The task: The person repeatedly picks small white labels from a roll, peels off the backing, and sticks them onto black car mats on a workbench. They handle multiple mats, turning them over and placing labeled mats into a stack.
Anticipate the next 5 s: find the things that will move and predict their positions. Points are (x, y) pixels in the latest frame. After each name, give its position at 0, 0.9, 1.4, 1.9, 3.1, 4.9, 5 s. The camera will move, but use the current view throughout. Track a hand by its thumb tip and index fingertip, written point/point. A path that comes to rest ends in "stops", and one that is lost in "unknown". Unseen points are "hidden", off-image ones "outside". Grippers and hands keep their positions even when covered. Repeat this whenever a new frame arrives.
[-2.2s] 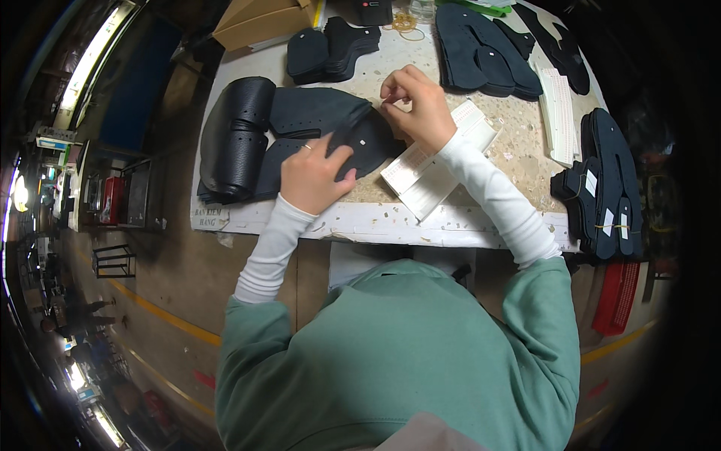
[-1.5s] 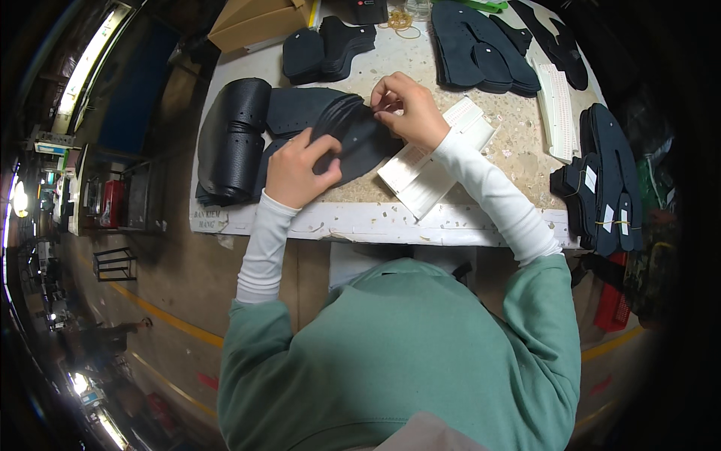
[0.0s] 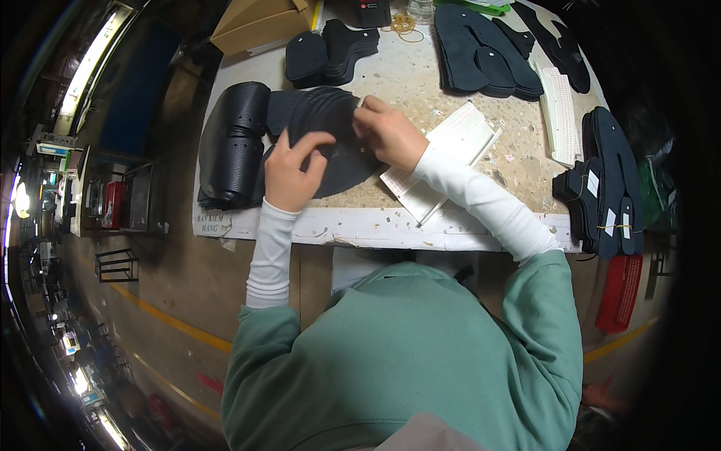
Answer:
stack of dark U-shaped mats: (306, 135) (297, 141) (290, 141) (296, 144) (296, 142) stops
white label sheet: (439, 160) (437, 168) (446, 176) (441, 169) (554, 109) (561, 117) (561, 117)
left hand: (324, 154)/(329, 139) (195, 151)/(182, 147) (361, 162)/(365, 146) (375, 158)/(378, 159) (351, 156)/(358, 138) (308, 151)/(304, 145) (308, 149)/(305, 143)
right hand: (372, 136)/(363, 130) (407, 134)/(402, 127) (408, 171)/(404, 156) (389, 158)/(387, 146) (577, 122)/(588, 97) (363, 143)/(365, 138) (366, 137)/(368, 131)

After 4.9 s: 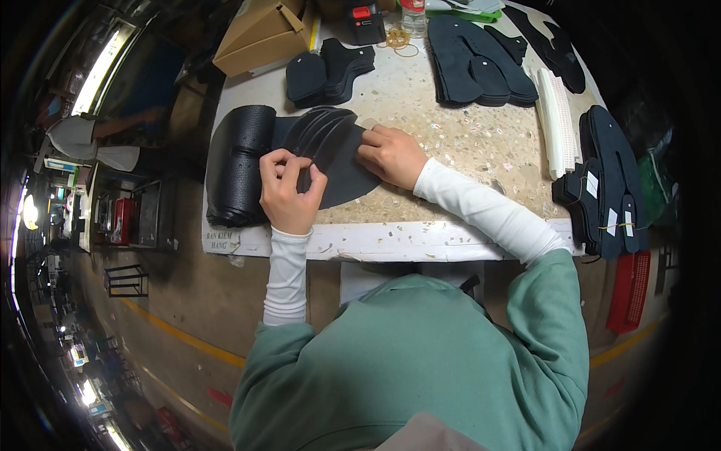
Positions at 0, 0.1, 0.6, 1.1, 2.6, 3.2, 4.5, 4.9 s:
stack of dark U-shaped mats: (299, 156) (299, 156) (301, 163) (294, 162) (308, 167) (280, 214) (246, 143) (246, 143)
left hand: (311, 170)/(307, 164) (311, 169)/(307, 163) (194, 203)/(195, 207) (198, 163)/(212, 179) (280, 123)/(268, 123) (235, 225)/(229, 232) (294, 206)/(290, 197) (310, 220)/(311, 214)
right hand: (365, 160)/(366, 155) (367, 153)/(369, 148) (364, 126)/(360, 118) (358, 126)/(356, 119) (384, 115)/(365, 115) (351, 224)/(344, 210) (552, 16)/(546, 16) (580, 67)/(582, 72)

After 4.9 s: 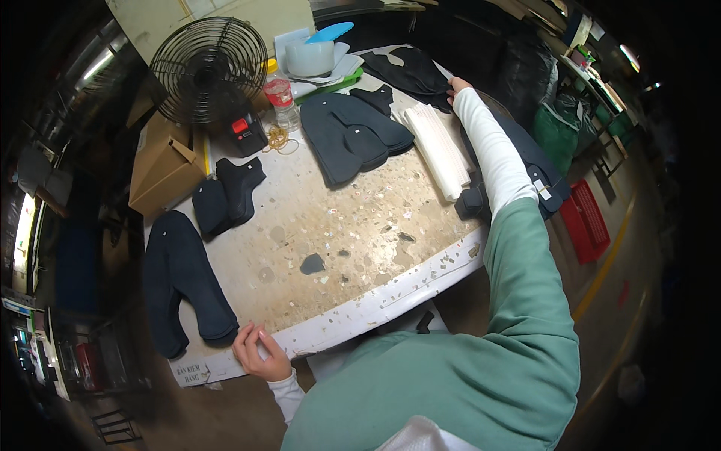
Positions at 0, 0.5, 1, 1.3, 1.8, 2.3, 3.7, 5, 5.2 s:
black U-shaped leather mat: (412, 74) (407, 73) (416, 48) (416, 41) (339, 263) (326, 273) (326, 266) stops
black Y-shaped leather pieces: hidden hidden hidden hidden (283, 189) (300, 229) (315, 202) (239, 170) (241, 172)
left hand: (259, 332)/(259, 328) (262, 334)/(263, 329) (265, 330)/(267, 328) (265, 327)/(267, 324) (233, 335)/(236, 331) (280, 317)/(268, 305) (311, 228)/(294, 194) (286, 215)/(286, 208) (287, 216)/(288, 209)
right hand: (448, 78)/(451, 80) (425, 72)/(445, 86) (424, 21)/(434, 18) outside (312, 162)/(280, 149) (304, 197)/(287, 183) (338, 174)/(331, 164) (242, 161)/(242, 156) (256, 173)/(250, 153)

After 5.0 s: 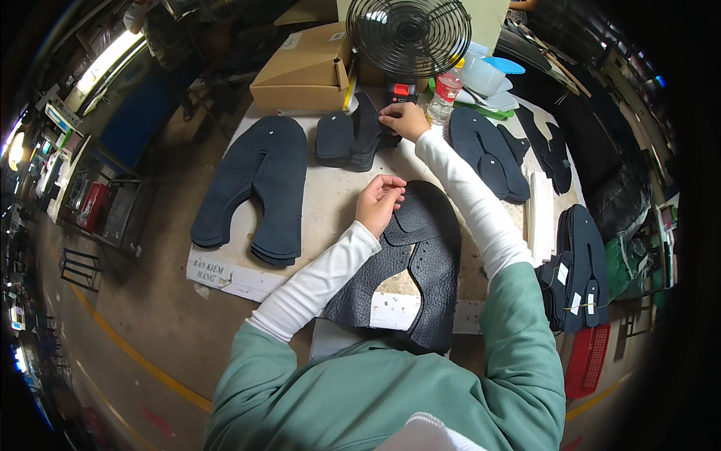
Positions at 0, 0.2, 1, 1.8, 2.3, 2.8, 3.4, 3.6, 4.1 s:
black U-shaped leather mat: (412, 250) (412, 250) (412, 250) (412, 250) (412, 250) (412, 250) (405, 253) (403, 249) (537, 199)
small rounded dark leather pieces: (408, 223) (408, 223) (415, 226) (429, 201) (381, 184) (330, 130) (350, 135) stops
left hand: (398, 189)/(401, 184) (399, 191)/(403, 186) (400, 206)/(401, 191) (394, 182)/(408, 178) (360, 168)/(356, 149) (323, 122)/(308, 114) (347, 150)/(338, 137) (354, 220)/(350, 211) (344, 254)/(337, 232)
right hand: (378, 119)/(378, 114) (384, 137)/(387, 117) (444, 188)/(439, 176) (441, 197)/(437, 177) (448, 191)/(443, 175) (463, 199)/(457, 192) (443, 219)/(451, 194) (437, 217)/(440, 201) (574, 193)/(583, 163)

